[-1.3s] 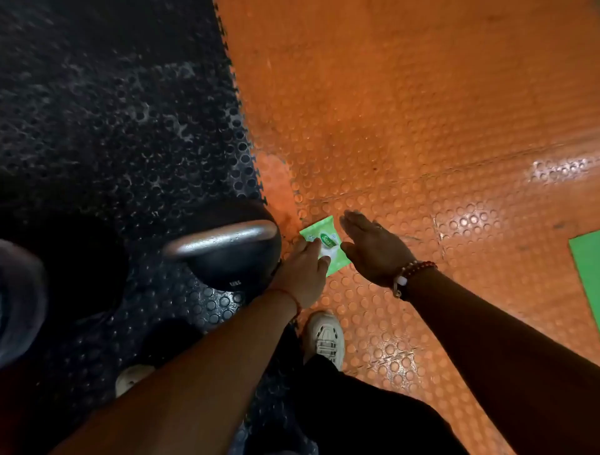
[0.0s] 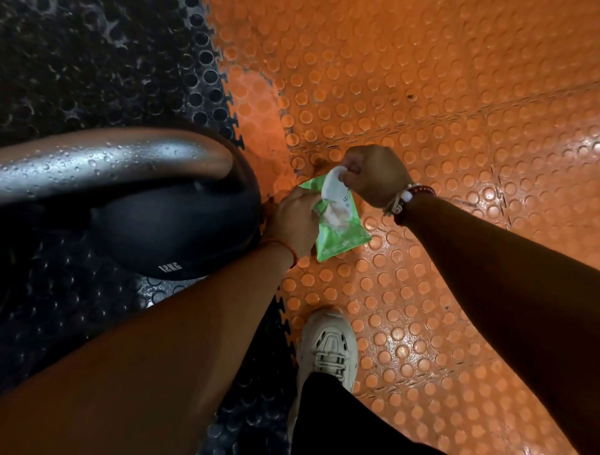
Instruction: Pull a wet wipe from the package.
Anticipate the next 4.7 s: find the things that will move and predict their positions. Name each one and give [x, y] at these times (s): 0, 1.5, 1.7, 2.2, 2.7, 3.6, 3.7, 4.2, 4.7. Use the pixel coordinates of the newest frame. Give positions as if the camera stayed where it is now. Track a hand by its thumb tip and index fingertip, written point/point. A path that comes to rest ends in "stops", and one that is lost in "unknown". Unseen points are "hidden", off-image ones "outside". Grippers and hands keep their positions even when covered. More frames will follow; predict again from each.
white wet wipe: [335, 215] [335, 215] [335, 215] [334, 214] [342, 210] [351, 210] [356, 209] [368, 212] [378, 194]
left hand: [310, 211]/[318, 196] [312, 208]/[322, 188] [315, 209]/[324, 188] [318, 221]/[322, 189] [318, 222]/[322, 187] [326, 220]/[322, 187] [327, 220]/[322, 187] [329, 221]/[320, 186] [316, 213]/[319, 189]
right hand: [341, 173]/[342, 175] [336, 175]/[337, 173] [346, 191]/[343, 192] [332, 208]/[334, 205] [348, 196]/[351, 203] [374, 205]/[368, 205] [382, 203]/[377, 202] [403, 201]/[399, 204] [420, 173]/[413, 173]

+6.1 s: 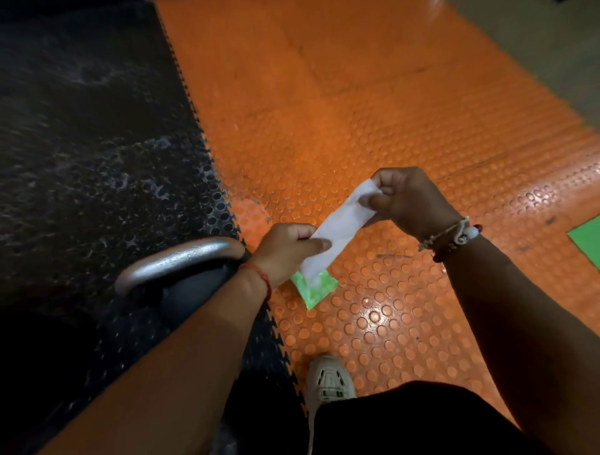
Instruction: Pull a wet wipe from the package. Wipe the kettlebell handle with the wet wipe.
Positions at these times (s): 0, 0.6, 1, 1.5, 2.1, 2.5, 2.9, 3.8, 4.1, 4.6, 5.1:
white wet wipe: [339, 228] [317, 201] [208, 219] [149, 221] [223, 240] [278, 259] [257, 249] [255, 261] stops
left hand: [326, 244]/[325, 252] [279, 231]/[304, 229] [196, 193]/[218, 201] [140, 215]/[149, 189] [128, 277]/[116, 263] [148, 315]/[137, 285] [160, 294]/[147, 282] [160, 291]/[150, 284] stops
right hand: [363, 201]/[363, 201] [356, 150]/[362, 156] [247, 206]/[238, 201] [174, 229]/[162, 214] [241, 226]/[241, 229] [286, 243]/[284, 242] [261, 232]/[257, 234] [256, 243]/[233, 247] [258, 248]/[237, 247] [252, 244]/[232, 242] [256, 243]/[233, 247]

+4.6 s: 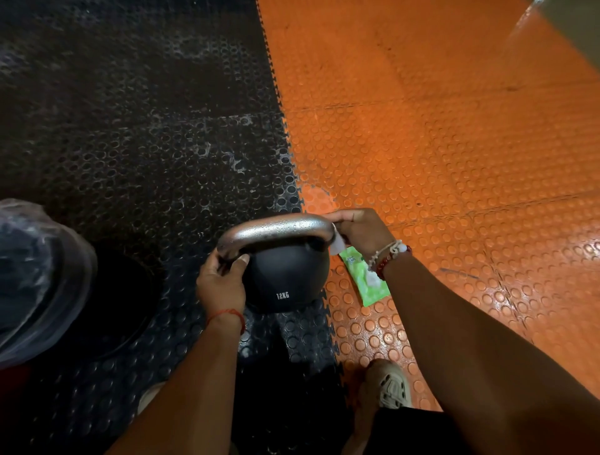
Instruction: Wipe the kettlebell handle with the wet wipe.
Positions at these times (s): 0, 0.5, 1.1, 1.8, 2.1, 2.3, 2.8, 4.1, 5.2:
white wet wipe: [337, 243] [334, 245] [333, 247] [334, 245] [331, 248] [327, 250] [321, 248] [313, 243] [306, 244]
right hand: [338, 230]/[322, 223] [341, 230]/[320, 229] [341, 230]/[319, 232] [341, 232]/[319, 229] [341, 239]/[321, 228] [334, 246]/[325, 229] [338, 242]/[335, 230] [328, 240]/[331, 240] [308, 245]/[320, 249]

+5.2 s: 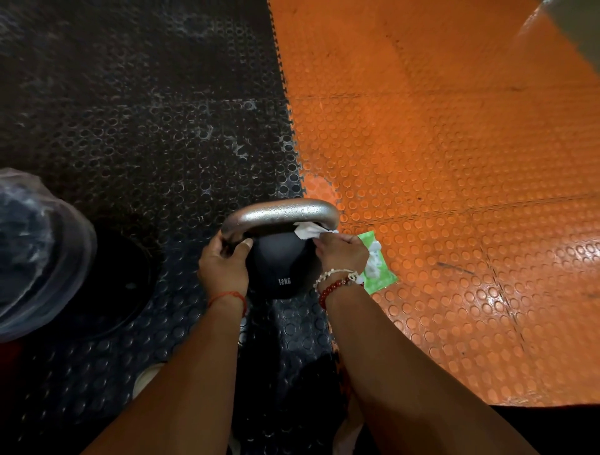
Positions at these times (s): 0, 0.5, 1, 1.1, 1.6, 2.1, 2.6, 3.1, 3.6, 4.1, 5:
white wet wipe: [311, 230] [317, 227] [313, 229] [314, 228] [321, 236] [319, 229] [322, 231] [322, 230] [320, 229] [320, 226] [338, 213]
left hand: [250, 240]/[241, 233] [251, 240]/[241, 233] [252, 257]/[249, 254] [271, 254]/[276, 249] [302, 233]/[312, 226] [310, 230]/[317, 220] [311, 231]/[323, 224] [320, 226]/[324, 230] [315, 228]/[325, 235] [314, 228]/[322, 225] [296, 230]/[303, 227]
right hand: [313, 232]/[324, 236] [316, 232]/[328, 236] [315, 235]/[317, 235] [317, 236]/[319, 236] [337, 246]/[332, 241] [331, 247]/[324, 231] [329, 250]/[321, 238] [327, 251]/[319, 239] [328, 250]/[321, 236] [330, 249]/[322, 238] [344, 209]/[324, 206]

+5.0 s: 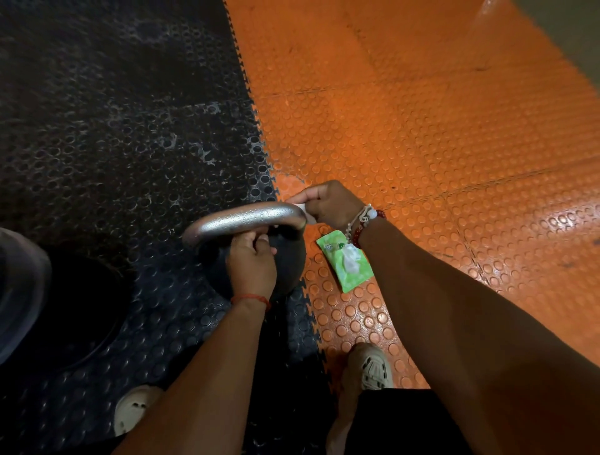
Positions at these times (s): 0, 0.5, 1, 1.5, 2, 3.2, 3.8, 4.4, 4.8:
white wet wipe: [305, 213] [308, 216] [309, 226] [305, 226] [303, 226] [301, 224] [302, 224] [306, 218] [308, 217]
left hand: [263, 235]/[271, 230] [246, 269]/[245, 240] [248, 269]/[245, 241] [247, 268]/[245, 240] [248, 266]/[226, 258] [229, 249]/[210, 246] [222, 247]/[208, 246] stops
right hand: [311, 208]/[289, 207] [314, 216]/[294, 208] [316, 225]/[301, 214] [313, 224]/[303, 212] [312, 225]/[308, 212] [313, 222]/[307, 211] [314, 225]/[309, 211] [314, 215]/[299, 209] [310, 209]/[294, 211]

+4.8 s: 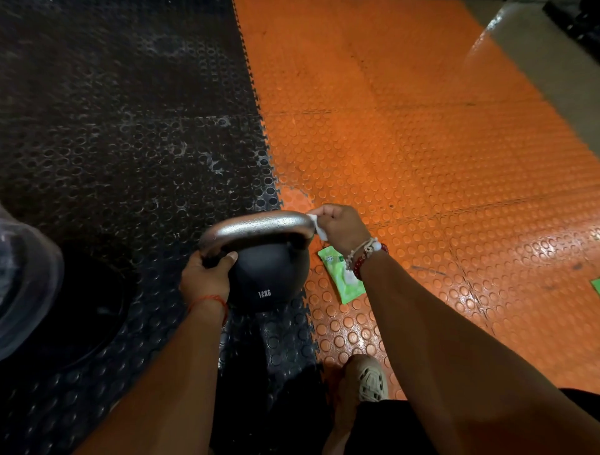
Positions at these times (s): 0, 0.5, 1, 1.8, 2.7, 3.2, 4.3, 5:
white wet wipe: [318, 227] [317, 227] [313, 225] [312, 230] [307, 236] [309, 236] [309, 238] [300, 241]
right hand: [320, 220]/[305, 221] [318, 218]/[309, 219] [318, 220]/[308, 215] [318, 225]/[310, 216] [316, 230]/[312, 225] [319, 227]/[313, 227] [321, 229]/[317, 224] [312, 230]/[309, 230]

